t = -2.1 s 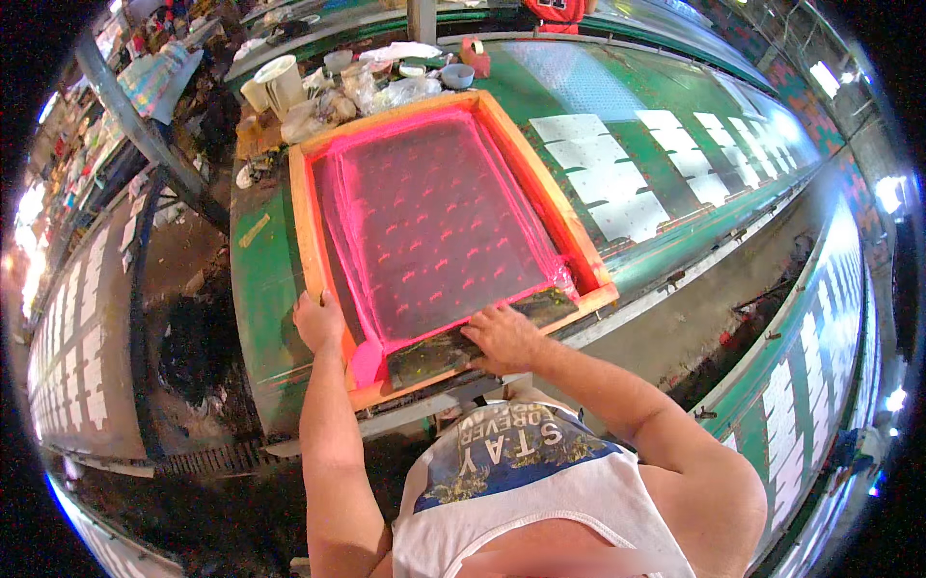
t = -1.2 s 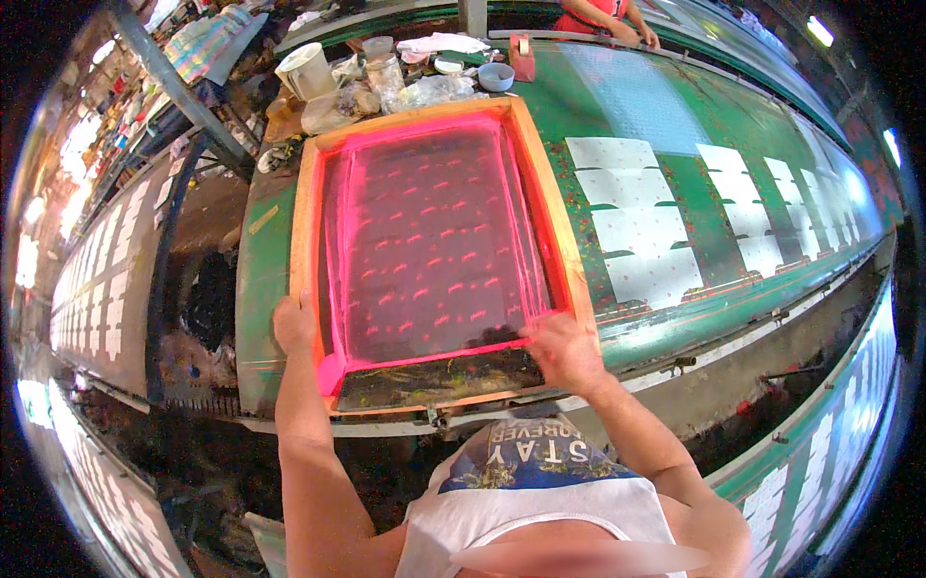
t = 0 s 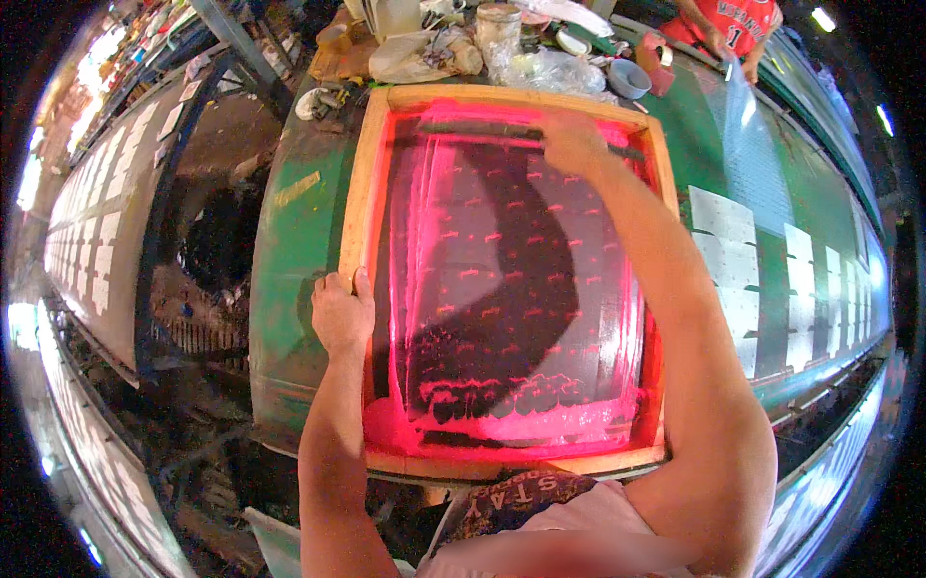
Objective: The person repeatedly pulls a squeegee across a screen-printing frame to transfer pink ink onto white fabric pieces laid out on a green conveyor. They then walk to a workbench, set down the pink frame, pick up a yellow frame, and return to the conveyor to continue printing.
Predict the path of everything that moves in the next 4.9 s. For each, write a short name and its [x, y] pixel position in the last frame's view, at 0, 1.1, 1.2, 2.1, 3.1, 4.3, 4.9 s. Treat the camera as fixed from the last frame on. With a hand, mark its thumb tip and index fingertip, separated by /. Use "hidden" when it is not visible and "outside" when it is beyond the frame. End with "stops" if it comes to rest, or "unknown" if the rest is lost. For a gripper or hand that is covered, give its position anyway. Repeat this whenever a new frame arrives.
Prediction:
wooden screen-printing frame with pink ink: [514, 275] [514, 275] [514, 275] [521, 271] [680, 260] [714, 277] [712, 278]
dark paint-stained squeegee: [528, 136] [522, 418] [522, 429] [508, 431] [667, 431] [702, 417] [704, 416]
left hand: [360, 272]/[339, 284] [370, 264]/[342, 269] [371, 268]/[343, 269] [338, 256]/[319, 248] [508, 272]/[491, 258] [599, 280]/[578, 273] [600, 282]/[584, 274]
right hand: [549, 142]/[534, 130] [536, 431]/[528, 406] [523, 449]/[524, 417] [662, 354]/[669, 340] [754, 356]/[766, 338] [771, 355]/[781, 339] [772, 355]/[780, 337]

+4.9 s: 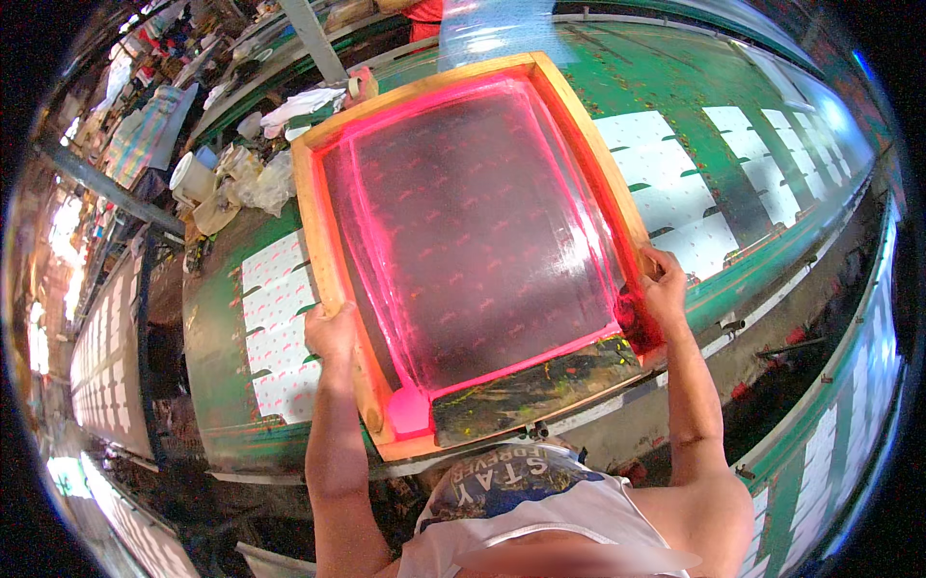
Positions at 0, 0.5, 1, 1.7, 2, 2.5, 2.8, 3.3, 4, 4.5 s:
wooden screen-printing frame with pink ink: [470, 243] [476, 253] [474, 260] [482, 267] stops
dark paint-stained squeegee: [538, 390] [539, 388] [537, 391] [532, 359] [539, 340] [524, 363] [521, 366] [482, 237] [454, 147] [494, 282]
left hand: [346, 304]/[335, 304] [359, 306]/[345, 307] [362, 311]/[350, 313] [368, 297]/[356, 294] [366, 293]/[355, 292] [358, 293]/[348, 296] [359, 292]/[349, 295] [351, 294]/[348, 302] [349, 305]/[347, 312] [354, 291]/[348, 300]
right hand: [645, 276]/[644, 249] [641, 279]/[640, 250] [624, 307]/[622, 283] [559, 359]/[538, 345] [563, 331]/[538, 318] [545, 355]/[517, 341] [537, 361]/[515, 348] [496, 235]/[475, 228] [449, 151]/[436, 146] [507, 280]/[486, 276]

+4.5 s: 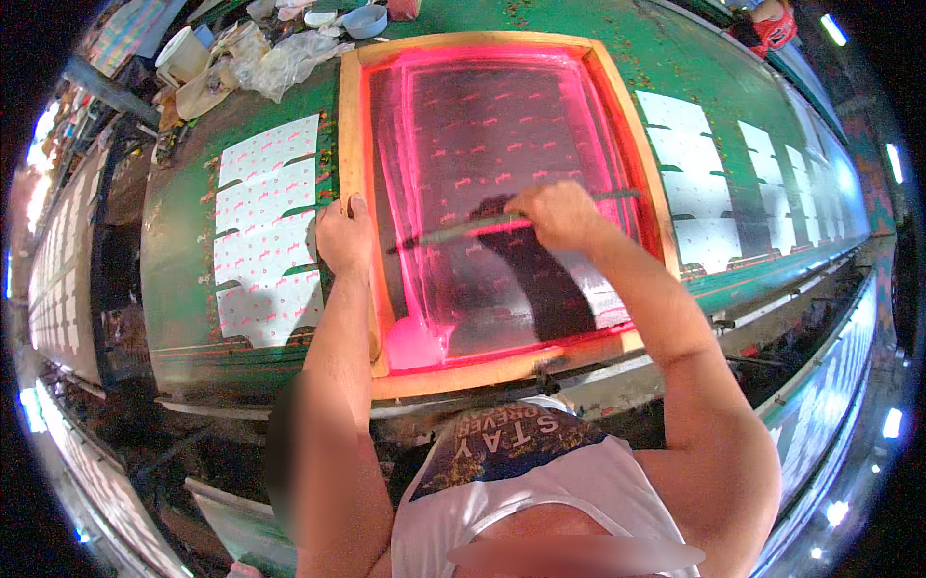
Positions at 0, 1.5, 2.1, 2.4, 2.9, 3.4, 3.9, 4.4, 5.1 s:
wooden screen-printing frame with pink ink: [495, 202] [495, 202] [495, 202] [495, 202] [495, 202] [495, 202] [501, 198] [513, 185] [647, 164]
dark paint-stained squeegee: [521, 218] [503, 61] [528, 191] [546, 294] [540, 344] [563, 344] [548, 348] [558, 345] [711, 302]
left hand: [356, 198]/[344, 207] [355, 214]/[330, 208] [362, 202]/[336, 194] [364, 198]/[334, 180] [357, 195]/[341, 217] [341, 208]/[318, 230] [341, 223]/[319, 228] [338, 222]/[328, 215] [515, 174]/[506, 179]
right hand: [536, 220]/[513, 210] [506, 61]/[489, 56] [540, 196]/[520, 186] [541, 305]/[533, 285] [526, 380]/[526, 333] [672, 297]/[678, 272] [634, 241]/[647, 208] [656, 223]/[658, 194] [740, 211]/[742, 195]

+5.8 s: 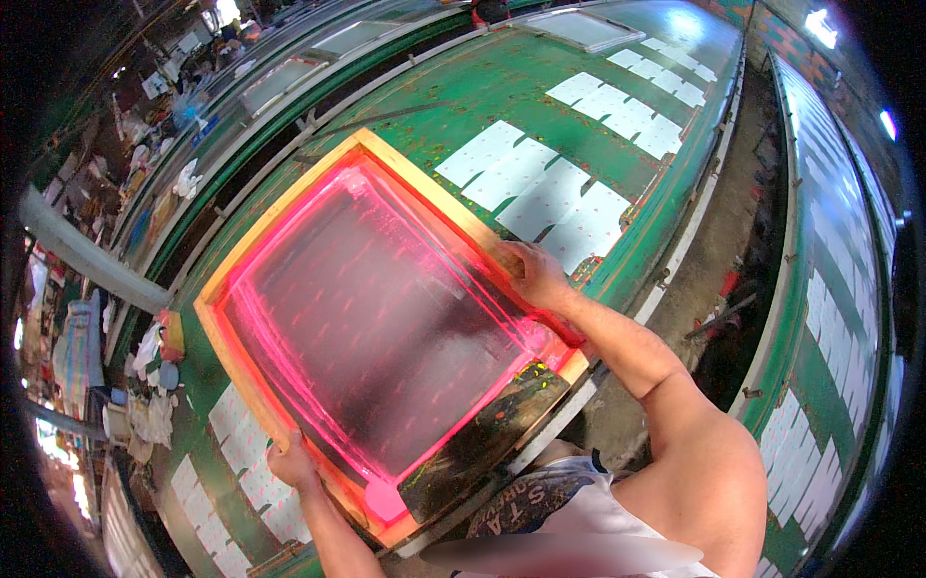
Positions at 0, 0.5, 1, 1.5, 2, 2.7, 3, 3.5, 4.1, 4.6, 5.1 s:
wooden screen-printing frame with pink ink: [379, 332] [383, 334] [392, 336] [396, 346] stops
dark paint-stained squeegee: [485, 441] [485, 438] [484, 438] [482, 440] [472, 427] [361, 314] [314, 267] [312, 268] [433, 390] [479, 424] [346, 296]
left hand: [296, 431]/[292, 434] [303, 430]/[299, 434] [313, 431]/[306, 437] [306, 424]/[296, 422] [311, 416]/[303, 420] [312, 419]/[304, 424] [314, 427]/[298, 433] [313, 432]/[299, 438] [306, 419]/[300, 423] [309, 415]/[300, 421] [312, 427]/[299, 430]
right hand: [508, 267]/[498, 246] [511, 274]/[497, 251] [508, 278]/[500, 249] [511, 455]/[486, 448] [492, 429]/[468, 422] [387, 299]/[378, 298] [337, 254]/[324, 257] [330, 260]/[326, 258] [446, 388]/[424, 382] [493, 431]/[470, 423] [368, 294]/[361, 294]

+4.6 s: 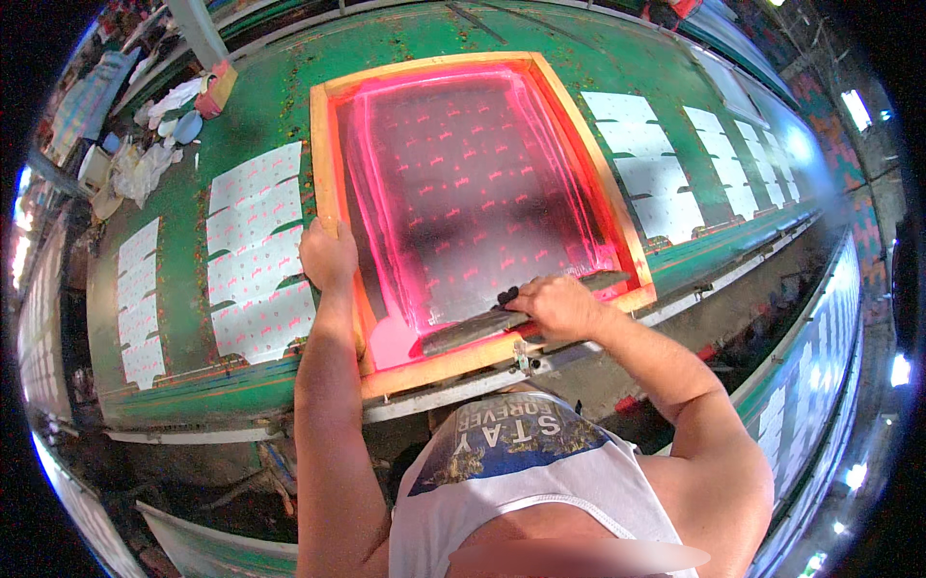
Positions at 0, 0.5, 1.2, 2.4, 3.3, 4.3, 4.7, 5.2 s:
wooden screen-printing frame with pink ink: [470, 205] [470, 205] [470, 205] [470, 205] [477, 199] [610, 161] [634, 161] [634, 165]
dark paint-stained squeegee: [524, 311] [466, 136] [472, 146] [542, 319] [515, 332] [656, 282] [676, 277] [674, 276]
left hand: [340, 222]/[323, 224] [336, 235]/[317, 232] [336, 232]/[319, 232] [323, 222]/[303, 245] [322, 246]/[309, 251] [496, 183]/[480, 184] [534, 184]/[512, 186] [534, 188]/[510, 190]
right hand: [534, 323]/[514, 306] [476, 144]/[464, 140] [476, 152]/[471, 146] [582, 330]/[574, 305] [601, 212]/[602, 182] [695, 194]/[697, 170] [707, 196]/[710, 173] [706, 196]/[708, 174]

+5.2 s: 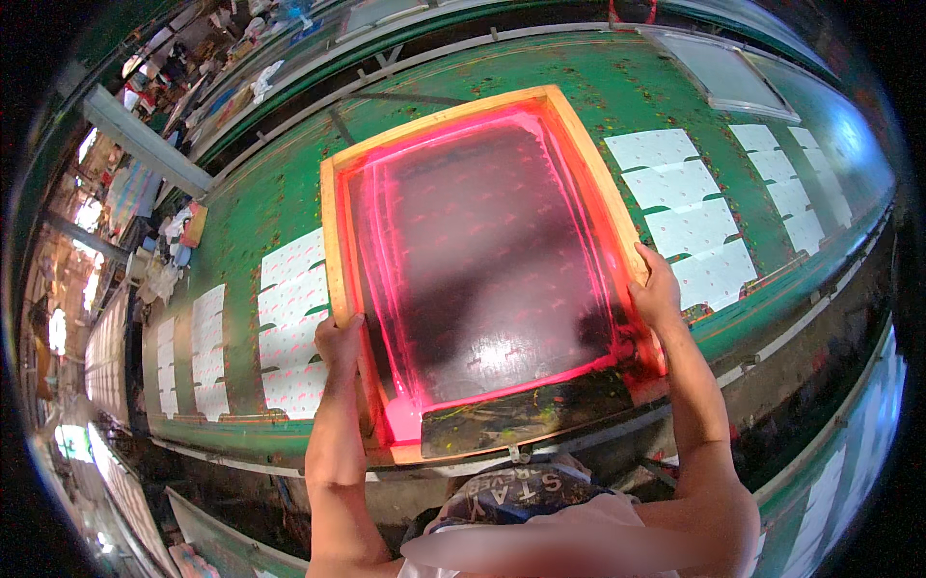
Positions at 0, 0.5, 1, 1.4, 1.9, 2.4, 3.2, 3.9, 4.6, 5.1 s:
dark paint-stained squeegee: [528, 415] [530, 413] [527, 402] [538, 384] [487, 205] [459, 158] [513, 375] [505, 263] [473, 164] [516, 301]
left hand: [359, 317]/[344, 319] [371, 317]/[358, 320] [368, 299]/[361, 300] [373, 300]/[365, 298] [367, 310]/[354, 308] [364, 318]/[347, 314] [357, 301]/[352, 299] [366, 307]/[352, 307] [361, 318]/[347, 319] [362, 306]/[343, 303]
right hand: [635, 282]/[639, 244] [623, 319]/[624, 282] [550, 414]/[529, 398] [553, 394]/[534, 382] [492, 205]/[477, 201] [466, 157]/[455, 154] [519, 376]/[511, 367] [511, 267]/[496, 264] [474, 168]/[469, 165] [513, 307]/[508, 299]

